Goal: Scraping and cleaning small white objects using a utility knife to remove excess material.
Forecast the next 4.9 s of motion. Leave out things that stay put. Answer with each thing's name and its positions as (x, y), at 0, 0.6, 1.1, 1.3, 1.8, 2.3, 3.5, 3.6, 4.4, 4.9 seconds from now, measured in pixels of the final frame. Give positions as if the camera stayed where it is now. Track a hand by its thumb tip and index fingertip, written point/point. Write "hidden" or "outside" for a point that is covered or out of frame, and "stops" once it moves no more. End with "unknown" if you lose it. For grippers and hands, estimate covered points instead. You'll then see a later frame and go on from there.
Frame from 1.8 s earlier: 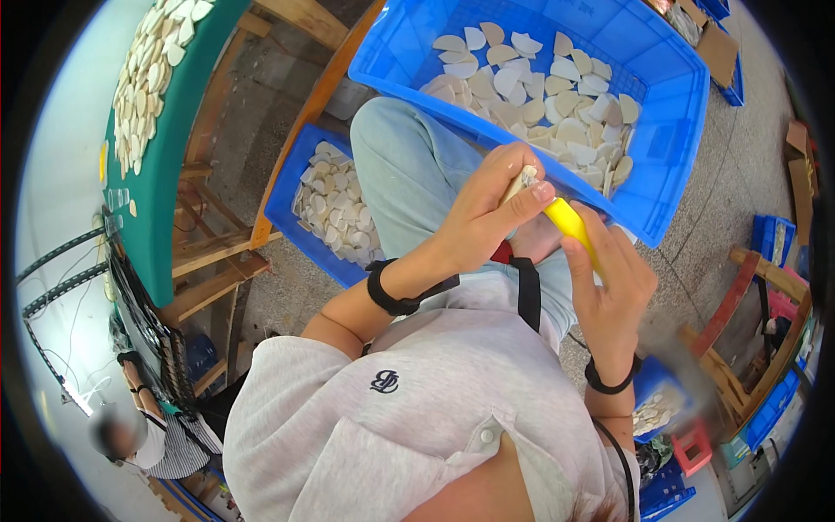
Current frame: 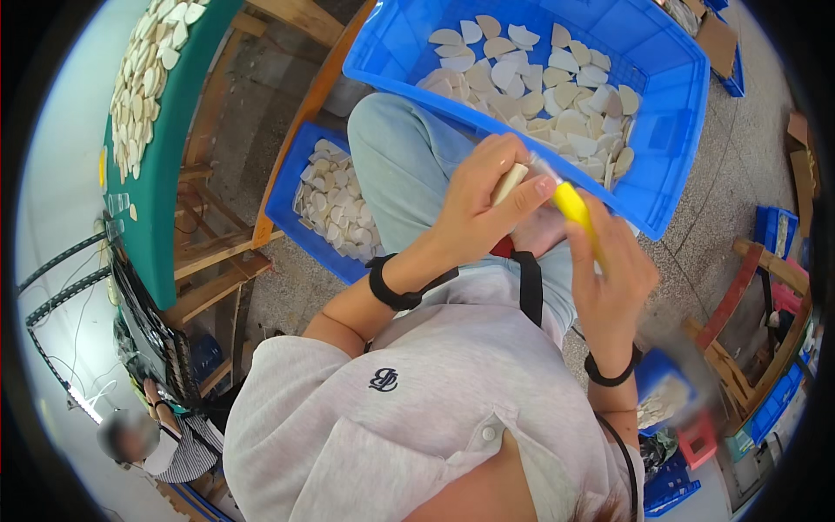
yellow utility knife: (574, 209) (596, 196) (595, 216) (598, 220) (593, 217) (585, 221) (591, 204) (588, 207) (570, 224) (597, 200)
off-white half-round piece: (509, 184) (501, 195) (516, 224) (520, 231) (521, 228) (519, 237) (527, 189) (527, 182) (519, 191) (498, 185)
left hand: (541, 177)/(525, 187) (510, 139)/(509, 194) (501, 127)/(526, 234) (512, 140)/(525, 242) (512, 139)/(528, 236) (524, 152)/(521, 248) (529, 176)/(544, 206) (530, 177)/(545, 200) (547, 193)/(529, 199) (499, 135)/(512, 187)
right hand: (569, 229)/(587, 196) (584, 214)/(592, 190) (563, 220)/(567, 198) (564, 220)/(565, 201) (562, 217)/(562, 202) (557, 229)/(558, 213) (577, 223)/(586, 197) (582, 224)/(591, 197) (569, 242)/(581, 210) (596, 214)/(604, 193)

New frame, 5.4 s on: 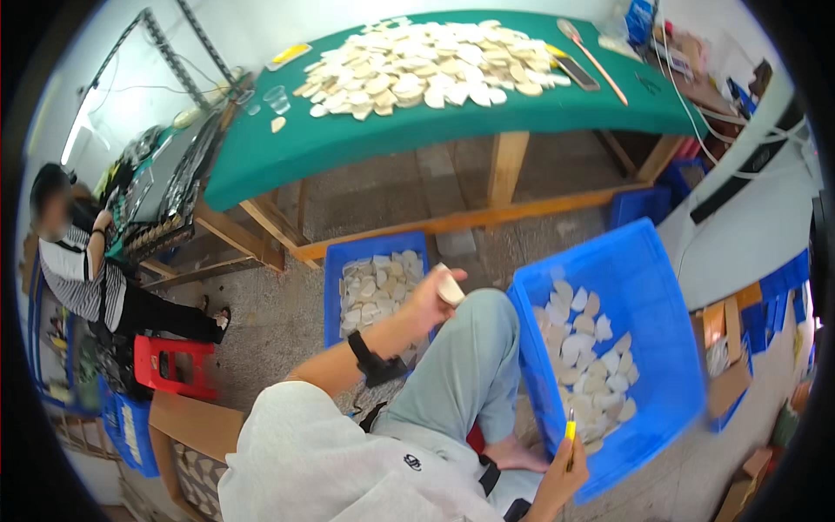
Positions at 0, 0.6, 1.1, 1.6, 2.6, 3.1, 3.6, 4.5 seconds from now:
yellow utility knife: (570, 432) (574, 436) (594, 467) (602, 477) (595, 463) (564, 472) stops
off-white half-round piece: hidden hidden hidden hidden (579, 442) (564, 435) (560, 435) (557, 433)
left hand: (443, 269)/(461, 274) (534, 192)/(547, 206) (613, 365)/(621, 362) (566, 387)/(570, 389) (582, 449)/(581, 451) (570, 453)/(572, 441) (571, 451)/(564, 441) (572, 447)/(557, 438)
right hand: (570, 442)/(574, 436) (572, 444)/(576, 437) (590, 474)/(594, 469) (598, 483)/(599, 476) (583, 467)/(580, 463) (554, 478)/(577, 464) stops

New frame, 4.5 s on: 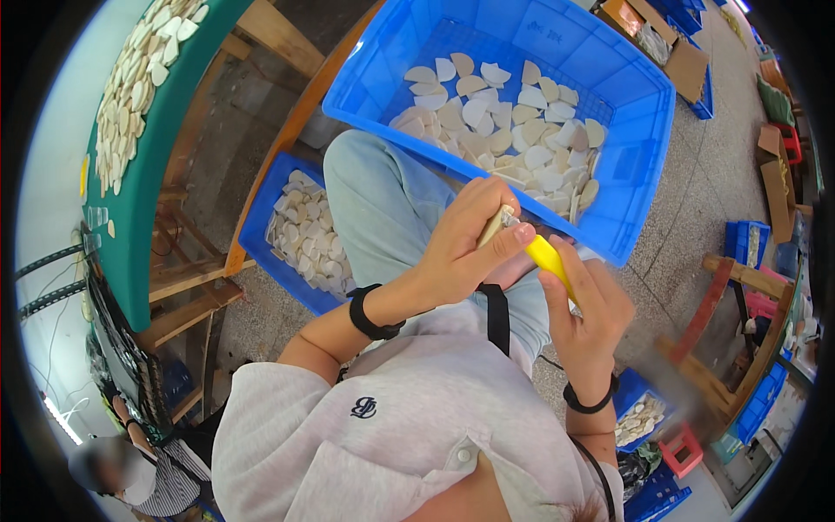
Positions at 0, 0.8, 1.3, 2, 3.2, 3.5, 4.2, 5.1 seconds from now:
yellow utility knife: (547, 257) (556, 245) (538, 250) (552, 236) (550, 234) (532, 249) (570, 226) (533, 250)
off-white half-round piece: (494, 226) (479, 221) (496, 209) (484, 217) (481, 221) (483, 219) (470, 221) (495, 208)
left hand: (527, 231)/(505, 230) (478, 163)/(488, 221) (522, 215)/(509, 219) (521, 226)/(493, 225) (518, 226)/(491, 228) (515, 221)/(492, 224) (456, 167)/(480, 223) (509, 213)/(512, 221)
right hand: (540, 277)/(558, 241) (554, 264)/(565, 235) (534, 268)/(549, 238) (547, 254)/(563, 225) (543, 252)/(561, 225) (529, 267)/(542, 236) (568, 241)/(580, 220) (531, 268)/(544, 237)

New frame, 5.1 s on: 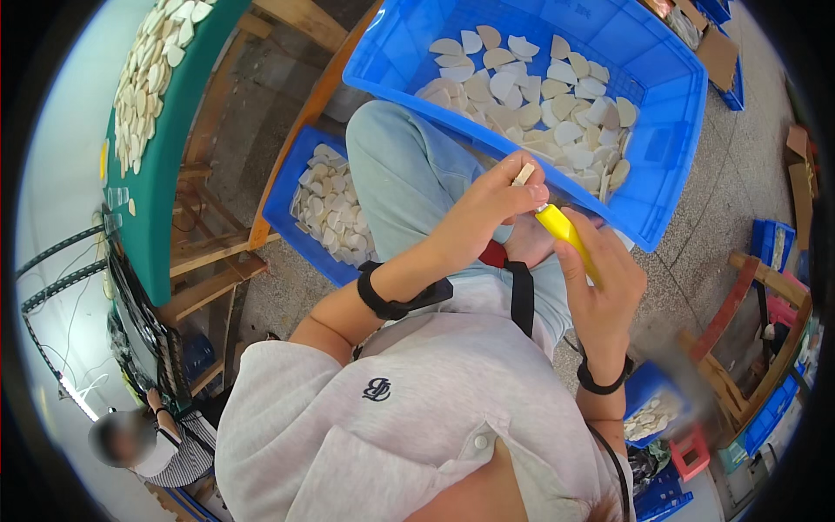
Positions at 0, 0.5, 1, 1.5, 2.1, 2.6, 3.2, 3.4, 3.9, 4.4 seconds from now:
yellow utility knife: (560, 226) (563, 228) (558, 233) (599, 203) (553, 226) (553, 220) (592, 206) (590, 202) (575, 184) (548, 156)
off-white half-round piece: (521, 179) (514, 191) (516, 190) (498, 196) (519, 180) (506, 189) (494, 201) (490, 195) (405, 167) (282, 164)
left hand: (536, 185)/(538, 194) (547, 196)/(524, 203) (541, 203)/(534, 194) (486, 126)/(508, 198) (535, 192)/(535, 199) (530, 189)/(527, 195) (484, 129)/(504, 199) (482, 140)/(508, 198) (394, 117)/(415, 170) (261, 164)/(274, 143)
right hand: (557, 245)/(572, 212) (559, 248)/(575, 214) (555, 252)/(571, 218) (597, 218)/(612, 198) (552, 243)/(566, 215) (550, 240)/(565, 210) (591, 222)/(602, 203) (591, 220)/(600, 198) (578, 200)/(579, 181) (555, 170)/(558, 155)

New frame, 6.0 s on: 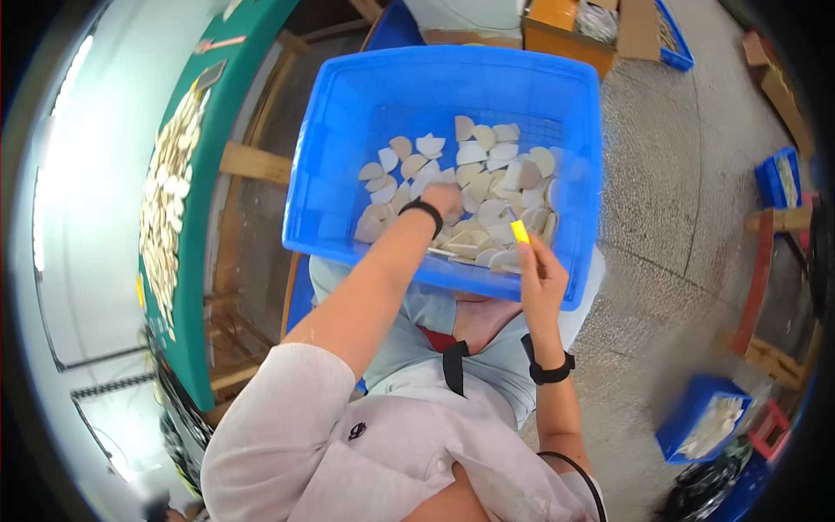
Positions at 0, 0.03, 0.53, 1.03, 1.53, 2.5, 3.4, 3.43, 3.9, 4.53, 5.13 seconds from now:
yellow utility knife: (521, 235) (516, 234) (556, 257) (517, 285) (449, 304) (416, 340) (412, 339) stops
off-white half-round piece: hidden hidden (503, 210) (455, 317) (386, 315) (369, 326) (359, 321) (360, 321) (361, 323) (365, 321) (364, 329)
left hand: (454, 210)/(449, 196) (455, 214)/(449, 197) (492, 219)/(481, 212) (425, 338)/(429, 312) (376, 314)/(417, 275) (380, 328)/(383, 322) (345, 300)/(380, 317) (345, 297)/(378, 314) (370, 330)/(376, 323) (379, 324)/(380, 322) (377, 325)/(377, 325)
right hand: (521, 249)/(522, 236) (519, 251)/(520, 238) (540, 263)/(536, 253) (488, 297)/(486, 282) (438, 327)/(443, 305) (416, 355)/(414, 324) (417, 350)/(413, 322) (415, 352)/(411, 325) stops

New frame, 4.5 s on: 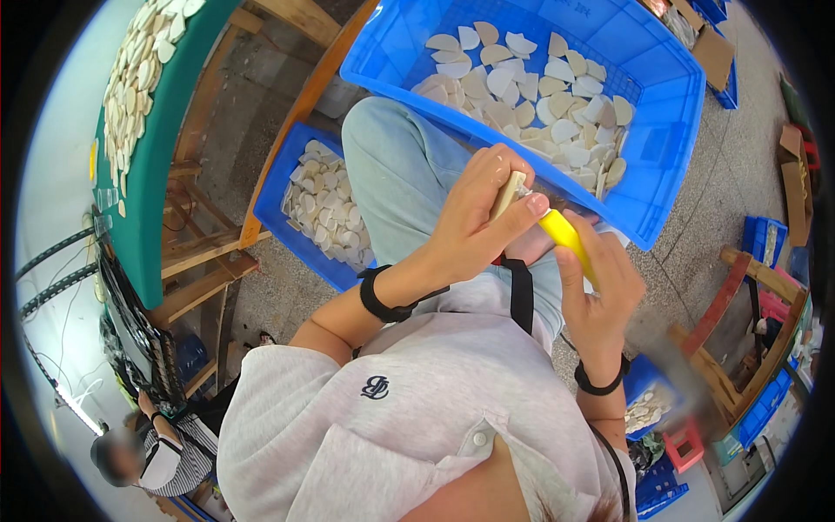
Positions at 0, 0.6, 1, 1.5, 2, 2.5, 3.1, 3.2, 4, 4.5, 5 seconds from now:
yellow utility knife: (561, 231) (556, 234) (579, 217) (557, 231) (554, 238) (552, 238) (588, 219) (587, 219) (554, 241) (560, 229) (556, 240)
off-white half-round piece: (508, 194) (500, 204) (498, 201) (509, 179) (504, 200) (499, 206) (494, 207) (490, 204) (503, 209) (498, 213) (502, 202)
left hand: (543, 202)/(522, 201) (538, 203)/(513, 204) (513, 177)/(507, 207) (498, 156)/(510, 198) (535, 207)/(514, 207) (532, 208)/(511, 211) (502, 169)/(506, 216) (491, 154)/(495, 211) (539, 219)/(510, 206) (537, 215)/(506, 209) (537, 216)/(508, 191)
right hand: (557, 246)/(574, 213) (552, 252)/(566, 216) (573, 235)/(587, 206) (555, 248)/(569, 218) (552, 258)/(566, 225) (548, 257)/(563, 223) (582, 235)/(594, 210) (585, 236)/(596, 212) (549, 259)/(565, 226) (549, 250)/(567, 220) (551, 258)/(566, 225)

